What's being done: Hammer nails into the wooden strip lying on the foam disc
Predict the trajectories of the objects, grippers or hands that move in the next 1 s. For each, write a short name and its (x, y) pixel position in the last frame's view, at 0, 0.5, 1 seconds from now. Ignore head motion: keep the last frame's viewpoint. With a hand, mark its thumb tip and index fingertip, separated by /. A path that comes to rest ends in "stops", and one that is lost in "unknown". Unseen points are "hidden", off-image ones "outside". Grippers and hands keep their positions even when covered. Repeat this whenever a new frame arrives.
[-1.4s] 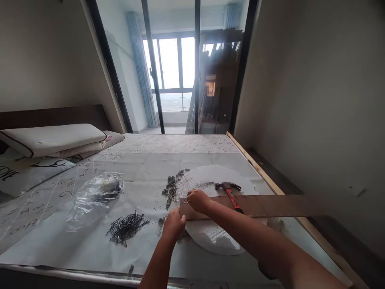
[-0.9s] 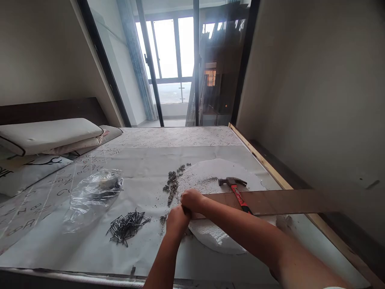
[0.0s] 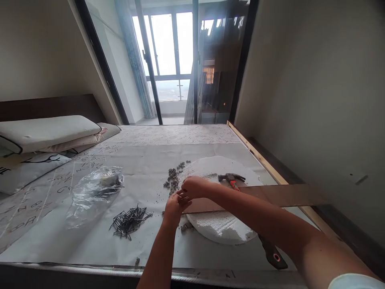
right hand: (185, 193)/(189, 193) (192, 200)/(193, 197) (189, 201)/(189, 197)

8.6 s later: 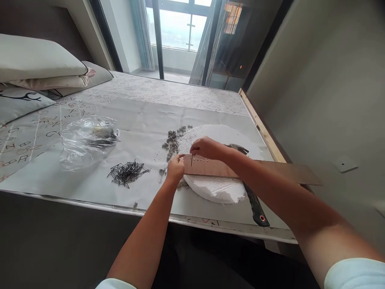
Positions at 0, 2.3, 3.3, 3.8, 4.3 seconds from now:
left hand: (186, 160)/(189, 158) (192, 166)/(192, 161) (191, 162)/(190, 156) (190, 163)/(188, 155) (190, 166)/(189, 157)
right hand: (192, 153)/(191, 157) (192, 165)/(194, 162) (195, 152)/(194, 154) (197, 162)/(199, 159) (196, 163)/(197, 160)

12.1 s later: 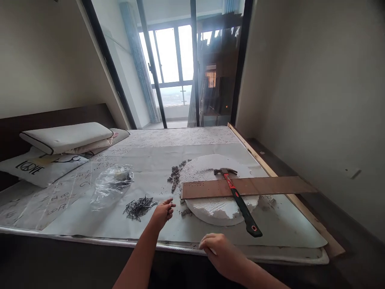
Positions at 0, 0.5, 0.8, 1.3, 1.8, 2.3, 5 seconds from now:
left hand: (177, 204)/(176, 198) (172, 215)/(173, 213) (175, 215)/(178, 213) (164, 217)/(165, 213) outside outside (175, 207)/(176, 207)

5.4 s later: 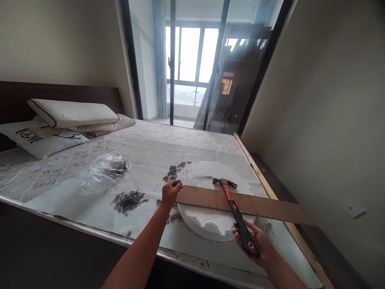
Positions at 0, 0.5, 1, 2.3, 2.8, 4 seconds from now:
claw hammer with red and black handle: (233, 206) (231, 198) (213, 208) (205, 194) (200, 203) (199, 203)
left hand: (181, 182)/(182, 183) (179, 184)/(180, 185) (179, 187)/(181, 187) (179, 189)/(180, 190) stops
right hand: (241, 220)/(236, 225) (232, 231)/(228, 222) (220, 251)/(215, 237) (215, 230)/(206, 220) (217, 233)/(206, 226) (216, 236)/(205, 227)

